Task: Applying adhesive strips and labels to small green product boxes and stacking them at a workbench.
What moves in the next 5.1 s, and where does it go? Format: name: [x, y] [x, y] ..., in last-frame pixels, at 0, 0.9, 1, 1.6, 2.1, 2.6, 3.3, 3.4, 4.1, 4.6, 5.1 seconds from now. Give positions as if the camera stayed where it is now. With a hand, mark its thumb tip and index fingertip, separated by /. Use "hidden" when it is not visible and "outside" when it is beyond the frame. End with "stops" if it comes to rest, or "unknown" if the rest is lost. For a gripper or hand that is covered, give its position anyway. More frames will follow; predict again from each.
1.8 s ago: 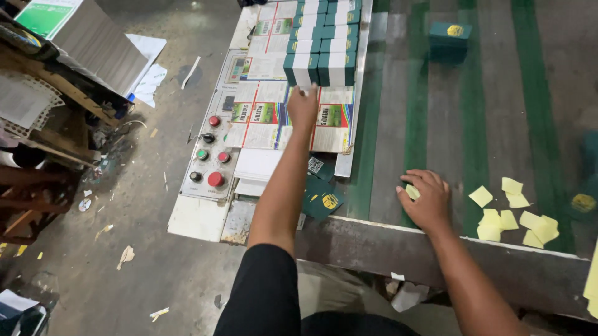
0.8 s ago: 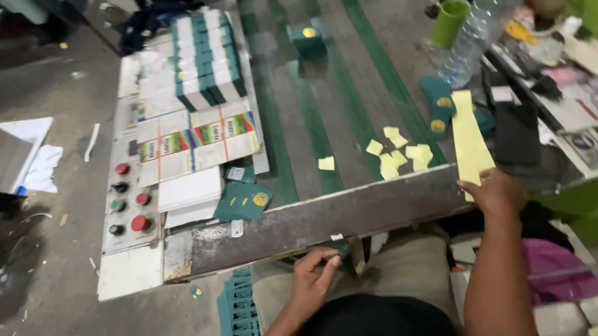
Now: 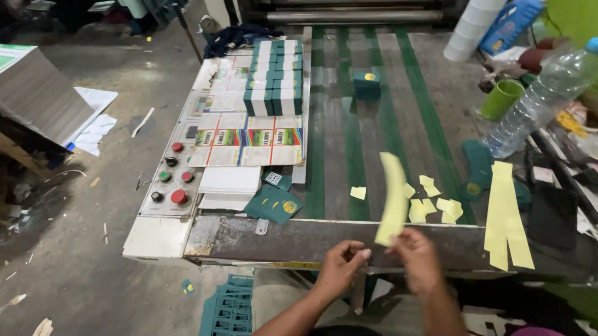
long yellow adhesive strip: [393, 199] [347, 204] [349, 200] [341, 200] [337, 200] [332, 202] [339, 205] [342, 202] [328, 198] [344, 201] [350, 205]
left hand: [366, 253]/[365, 250] [351, 246]/[349, 249] [352, 246]/[350, 247] [351, 243]/[350, 242] [350, 243]/[351, 242] [350, 242]/[347, 245] [356, 243]/[353, 243] [353, 242]/[349, 238] [350, 239]/[350, 241] [351, 233]/[349, 241] [354, 240]/[347, 243]
right hand: [394, 239]/[393, 233] [362, 248]/[367, 236] [364, 247]/[369, 235] [355, 242]/[362, 232] [354, 241]/[363, 239] [353, 244]/[359, 235] [369, 239]/[374, 235] [373, 238]/[375, 231] [357, 235]/[356, 233] [361, 239]/[362, 235] [422, 200]/[437, 188]

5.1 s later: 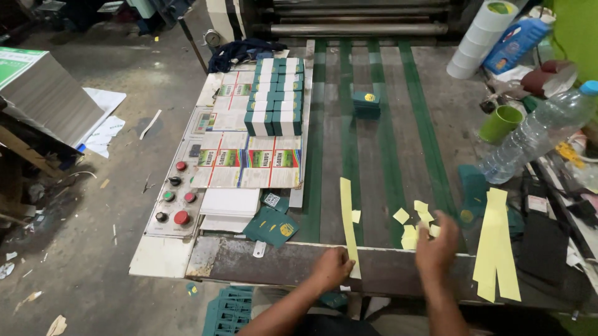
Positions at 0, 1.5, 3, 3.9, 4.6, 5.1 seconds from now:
stack of green cards: [365, 104] [365, 104] [364, 122] [361, 213] stops
long yellow adhesive strip: [349, 227] [363, 232] stops
left hand: [353, 262]/[345, 264] [344, 195]/[336, 199] [343, 193]/[335, 196] [356, 228]/[342, 188] [355, 235]/[341, 186] [356, 237]/[349, 193]
right hand: [423, 223]/[438, 212] [382, 119]/[393, 111] [359, 131]/[369, 117] [362, 235]/[357, 200] [361, 232]/[385, 192] [359, 236]/[382, 195]

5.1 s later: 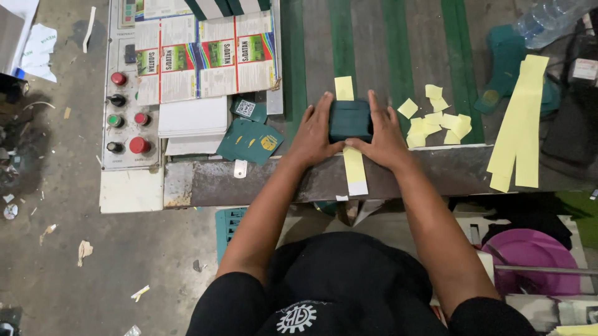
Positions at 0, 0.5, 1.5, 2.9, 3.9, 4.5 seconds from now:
left hand: [345, 145]/[331, 95] [343, 144]/[322, 97] [338, 137]/[320, 100] [341, 132]/[318, 93] [346, 120]/[333, 130] [344, 122]/[331, 132]
right hand: [347, 145]/[373, 91] [348, 142]/[368, 93] [351, 137]/[371, 92] [358, 132]/[372, 87] [367, 115]/[368, 125] [362, 117]/[368, 130]

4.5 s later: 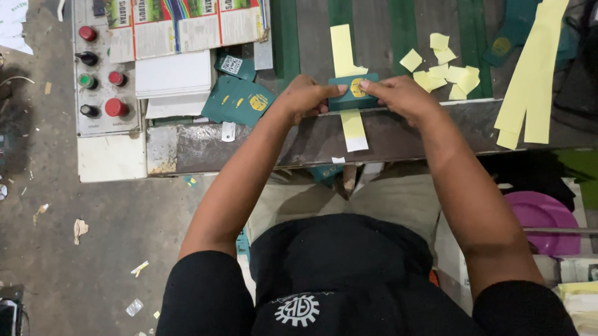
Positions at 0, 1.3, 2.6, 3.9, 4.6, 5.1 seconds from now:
stack of green cards: [353, 92] [350, 86] [348, 85] [344, 84] [348, 85] [344, 90]
long yellow adhesive strip: [350, 112] [339, 66] [336, 93] [328, 85] [329, 87] [326, 100]
left hand: [345, 89]/[330, 101] [338, 104]/[340, 85] [338, 103]/[341, 83] [336, 105]/[339, 83] [335, 104]/[337, 85] [332, 105]/[325, 72]
right hand: [363, 83]/[369, 99] [341, 39]/[347, 12] [360, 98]/[352, 92] [350, 96]/[354, 93] [349, 87]/[361, 79] [337, 75]/[348, 51]

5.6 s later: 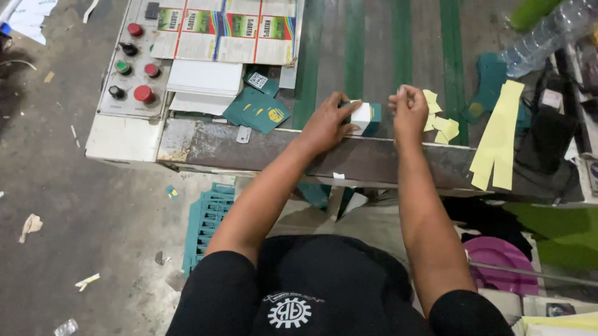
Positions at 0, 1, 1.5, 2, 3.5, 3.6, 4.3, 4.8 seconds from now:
stack of green cards: [362, 118] [356, 102] [326, 109] [224, 72] outside outside outside hidden
long yellow adhesive strip: [361, 118] [357, 105] [331, 107] [226, 70] outside outside outside hidden
left hand: [355, 131]/[361, 105] [329, 122]/[322, 115] [324, 105]/[308, 98] [213, 69]/[211, 74] outside outside outside [272, 107]/[269, 86]
right hand: [401, 88]/[399, 88] [353, 117]/[366, 77] [321, 126]/[337, 74] [322, 85]/[333, 68] [305, 55]/[319, 34] [306, 54]/[320, 33] [304, 54]/[319, 33] [316, 48]/[323, 36]

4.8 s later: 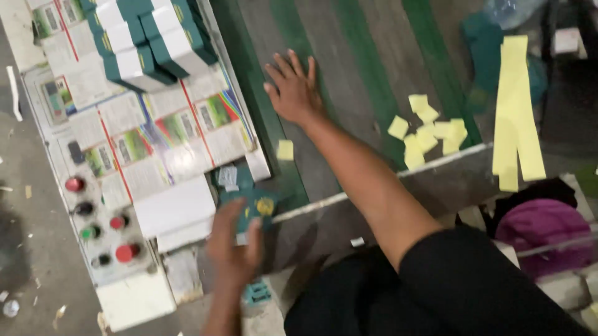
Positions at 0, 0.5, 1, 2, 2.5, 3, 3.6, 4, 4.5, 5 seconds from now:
small yellow backing paper scrap: [285, 149] [280, 137] [386, 111] hidden hidden hidden hidden hidden hidden hidden
bunch of yellow paper scraps: [430, 133] [430, 133] [430, 133] [424, 122] [419, 131] [428, 146] [433, 151] [426, 132] [401, 109] [416, 134]
left hand: [254, 219]/[241, 202] [245, 233]/[226, 227] [240, 221]/[232, 230] [233, 223]/[218, 223] [217, 231]/[207, 229] [310, 231]/[301, 213] [317, 195]/[332, 199] [312, 199]/[320, 221] [358, 208]/[350, 205] [356, 223]/[357, 218]
right hand: [268, 86]/[269, 65] [280, 148]/[272, 130] [391, 109]/[378, 104] [419, 128]/[424, 111] [410, 136]/[420, 117] [412, 144]/[410, 136] [357, 251]/[343, 232] [404, 125]/[424, 95] [395, 109]/[394, 102] [413, 142]/[405, 120]

